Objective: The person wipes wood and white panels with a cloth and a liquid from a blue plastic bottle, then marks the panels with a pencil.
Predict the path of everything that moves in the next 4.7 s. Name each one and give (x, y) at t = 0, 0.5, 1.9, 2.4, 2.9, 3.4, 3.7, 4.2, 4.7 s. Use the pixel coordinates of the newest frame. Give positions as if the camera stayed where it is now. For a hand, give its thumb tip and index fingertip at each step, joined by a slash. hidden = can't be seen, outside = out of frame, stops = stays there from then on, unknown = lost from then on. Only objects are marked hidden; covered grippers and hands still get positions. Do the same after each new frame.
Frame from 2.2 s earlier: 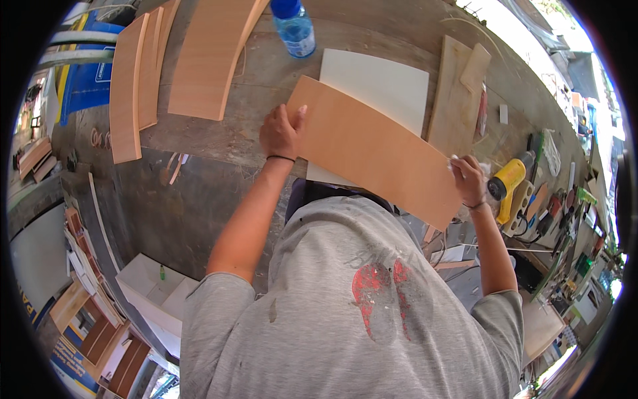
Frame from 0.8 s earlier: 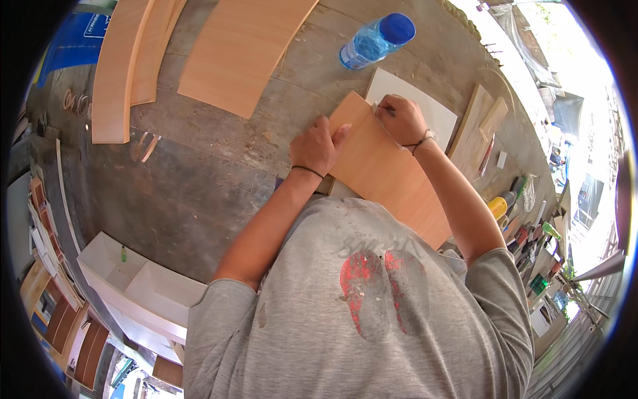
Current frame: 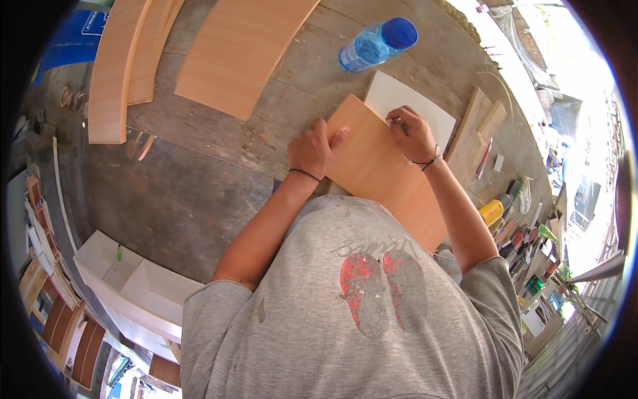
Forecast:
whitish cloth rag: (393, 126) (378, 121) (354, 106) (370, 119) (363, 95) (416, 155) (383, 134) (363, 116) (357, 107)
left hand: (345, 131)/(321, 134) (344, 131)/(321, 134) (346, 130)/(322, 133) (350, 134)/(326, 136) (345, 129)/(330, 116) (349, 87)/(344, 93) (342, 122)/(333, 118) (349, 125)/(336, 122) (349, 123)/(336, 122)
right hand: (394, 122)/(391, 120) (363, 102)/(365, 101) (354, 93)/(363, 94) (367, 107)/(374, 107) (361, 76)/(368, 81) (412, 153)/(415, 139) (383, 128)/(387, 125) (360, 103)/(366, 101) (356, 96)/(363, 97)

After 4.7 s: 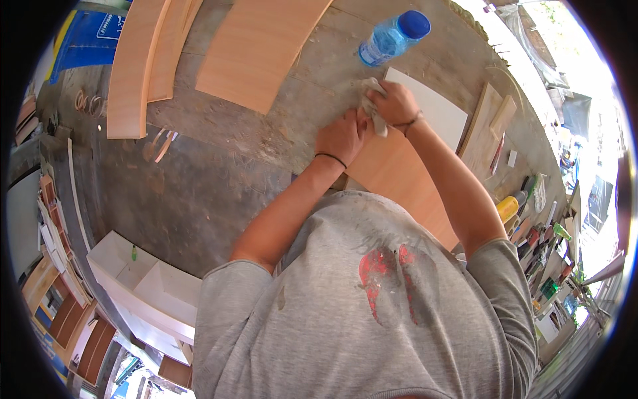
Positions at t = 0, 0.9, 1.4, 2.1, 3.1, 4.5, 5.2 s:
wood-grain panel with white back: (407, 178) (407, 174) (405, 180) (410, 177) (414, 183) (405, 184) (412, 190)
whitish cloth rag: (373, 105) (434, 179) (449, 202) (409, 133) (401, 208) (367, 198) (413, 222)
left hand: (365, 120)/(353, 119) (373, 90)/(366, 91) (369, 103)/(353, 91) (363, 89)/(352, 87) (395, 142)/(409, 132) (413, 161)/(417, 142) (410, 165)/(416, 146)
right hand: (371, 93)/(378, 95) (449, 168)/(443, 165) (448, 195)/(459, 191) (405, 142)/(414, 125) (397, 210)/(414, 208) (385, 207)/(380, 210) (425, 229)/(418, 231)

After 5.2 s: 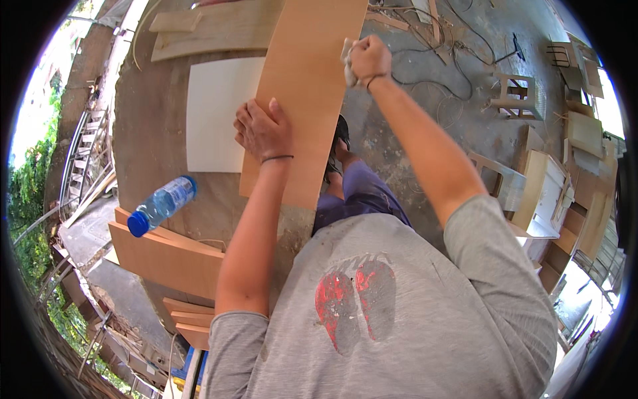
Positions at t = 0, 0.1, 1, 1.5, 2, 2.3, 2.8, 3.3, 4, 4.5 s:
wood-grain panel with white back: (304, 85) (304, 85) (301, 86) (305, 87) (303, 89) (304, 91) (301, 101) stops
whitish cloth rag: (349, 63) (355, 48) (351, 28) (349, 45) (318, 171) (326, 177) (316, 202) (320, 164) (325, 216) (321, 200)
right hand: (353, 46)/(359, 53) (357, 33)/(362, 40) (359, 16)/(362, 21) (356, 20)/(361, 26) (321, 161)/(319, 159) (324, 165)/(327, 163) (320, 174)/(329, 175) (326, 143)/(335, 145) (327, 188)/(332, 188) (322, 182)/(331, 181)

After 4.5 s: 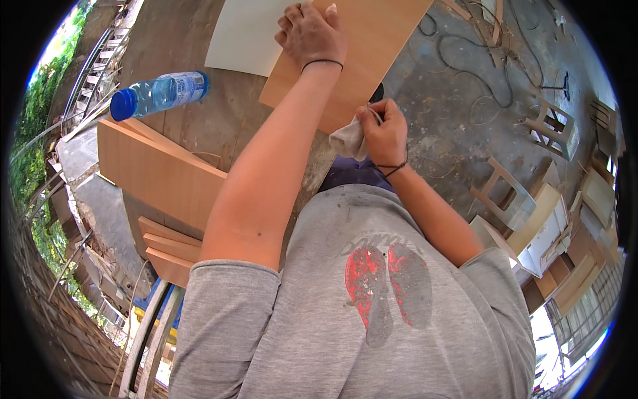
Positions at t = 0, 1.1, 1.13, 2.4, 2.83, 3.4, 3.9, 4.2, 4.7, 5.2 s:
wood-grain panel with white back: (361, 30) (343, 31) (343, 30) (355, 64) (352, 68) (344, 71) (337, 72) (337, 73) (339, 68) (343, 30)
whitish cloth rag: (350, 137) (372, 143) (375, 139) (341, 130) (337, 125) (316, 119) (336, 124) (350, 141) (345, 131) (389, 134)
left hand: (330, 8)/(307, 6) (319, 38)/(300, 14) (319, 37)/(300, 12) (336, 29)/(325, 4) (335, 26)/(324, 1) (336, 24)/(326, 1) (337, 25)/(327, 2) (337, 24)/(327, 2) (335, 26)/(325, 3) (321, 26)/outside
right hand: (357, 117)/(366, 120) (373, 140)/(372, 129) (381, 138)/(379, 124) (345, 145)/(335, 133) (346, 143)/(336, 134) (319, 133)/(309, 123) (348, 144)/(337, 134) (363, 146)/(353, 136) (357, 147)/(348, 139) (410, 121)/(408, 118)

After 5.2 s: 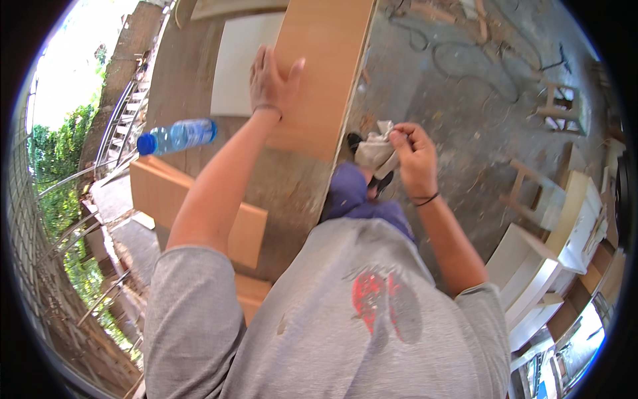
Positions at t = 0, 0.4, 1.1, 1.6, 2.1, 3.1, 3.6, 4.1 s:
wood-grain panel with white back: (321, 65) (328, 51) (329, 45) (338, 36) (335, 37) (327, 45) stops
whitish cloth rag: (377, 150) (425, 72) outside outside (402, 6) outside outside (361, 4)
left hand: (300, 65)/(268, 48) (305, 74)/(273, 58) (301, 31)/(285, 39) (300, 30)/(291, 38) (299, 33)/(292, 42) (286, 36)/(280, 44) stops
right hand: (394, 132)/(393, 131) (448, 52)/(443, 52) outside outside (405, 2)/(404, 1) outside outside (368, 17)/(349, 17)

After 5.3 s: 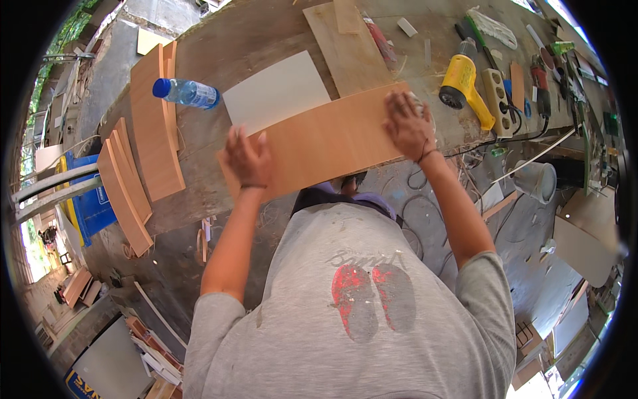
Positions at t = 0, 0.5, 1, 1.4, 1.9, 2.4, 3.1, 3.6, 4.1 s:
wood-grain panel with white back: (324, 140) (312, 148) (321, 145) (290, 133) (316, 153) (293, 147) stops
whitish cloth rag: (413, 102) (355, 110) (449, 115) (435, 96) (423, 183) (405, 149) (348, 132) (310, 143) (313, 133)
blue plastic bottle: (187, 94) (187, 94) (187, 94) (187, 94) (187, 94) (187, 94) (245, 131) (250, 129) (253, 122)
left hand: (263, 135)/(244, 126) (231, 155)/(230, 160) (228, 146)/(239, 151) (193, 143)/(201, 133) (240, 171)/(245, 173) (210, 123)/(182, 113) (257, 144)/(259, 105) (267, 149)/(267, 120) (270, 137)/(271, 109)
right hand: (381, 125)/(382, 99) (350, 128)/(348, 105) (449, 103)/(446, 108) (469, 106)/(455, 105) (440, 152)/(436, 150) (423, 134)/(421, 131) (375, 105)/(365, 104) (326, 131)/(323, 118) (333, 123)/(327, 111)

